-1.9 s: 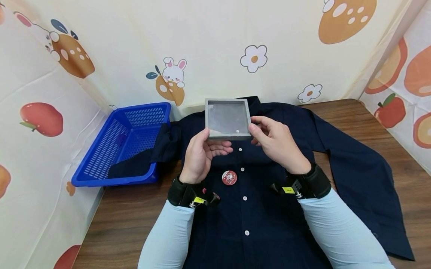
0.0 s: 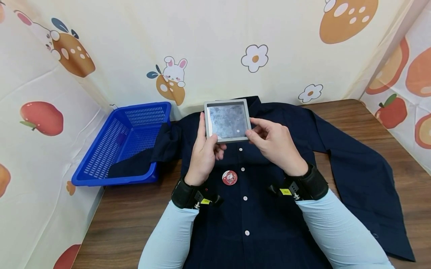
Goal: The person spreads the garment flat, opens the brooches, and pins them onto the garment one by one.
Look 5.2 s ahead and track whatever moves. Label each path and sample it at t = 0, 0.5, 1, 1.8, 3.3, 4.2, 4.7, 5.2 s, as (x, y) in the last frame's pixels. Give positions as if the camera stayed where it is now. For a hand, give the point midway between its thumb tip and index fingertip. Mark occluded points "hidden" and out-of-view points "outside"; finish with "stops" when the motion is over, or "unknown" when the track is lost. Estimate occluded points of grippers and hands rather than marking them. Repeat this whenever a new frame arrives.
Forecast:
gray box with clear lid: (228, 121) (230, 119) (260, 113) (317, 104) (349, 108) (347, 112) stops
left hand: (207, 123) (213, 124) (228, 136) (227, 159) (223, 176) unknown
right hand: (248, 124) (252, 121) (287, 112) (346, 102) (377, 115) (379, 116) unknown

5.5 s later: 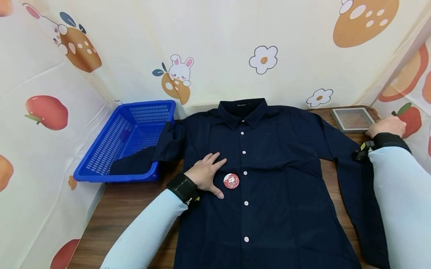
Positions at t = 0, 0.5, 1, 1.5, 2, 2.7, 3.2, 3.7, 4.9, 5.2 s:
round red and white brooch: (231, 181) (231, 181) (231, 181) (231, 181) (231, 180) (232, 181) (233, 180) (232, 178) (254, 140) (262, 133)

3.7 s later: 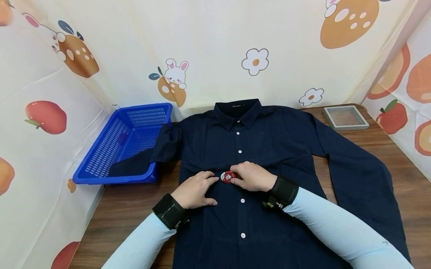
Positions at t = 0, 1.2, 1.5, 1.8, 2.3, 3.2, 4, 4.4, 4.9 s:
round red and white brooch: (228, 177) (248, 139) (255, 132) (255, 132) (250, 137) (253, 139) (249, 138) stops
left hand: (218, 192) (243, 146) (253, 140) (255, 136) (248, 137) (250, 134) (244, 130) (245, 131) (246, 134)
right hand: (232, 182) (252, 143) (258, 136) (258, 136) (257, 137) (257, 141) (252, 139) (254, 136) (257, 138)

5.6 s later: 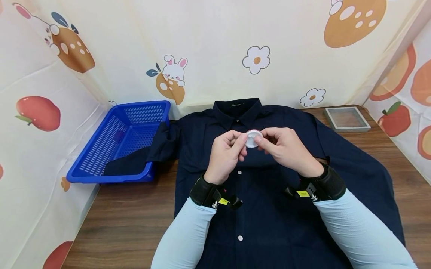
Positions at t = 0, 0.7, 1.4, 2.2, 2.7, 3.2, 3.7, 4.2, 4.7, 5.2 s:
left hand: (248, 138) (249, 139) (249, 139) (247, 137) (243, 134) (244, 133) (244, 131) (243, 130) (247, 132) (246, 132)

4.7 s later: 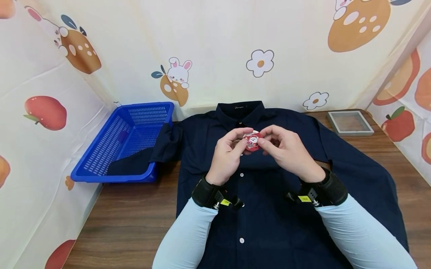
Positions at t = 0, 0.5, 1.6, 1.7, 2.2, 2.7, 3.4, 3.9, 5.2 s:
round red and white brooch: (252, 141) (252, 142) (262, 132) (265, 130) (275, 124) (284, 116) (282, 114) (281, 117) (272, 122)
left hand: (250, 134) (249, 134) (249, 134) (249, 134) (255, 138) (260, 135) (263, 131) (264, 129) (266, 127)
right hand: (259, 139) (258, 145) (267, 132) (270, 129) (282, 117) (289, 114) (288, 112) (285, 115) (277, 121)

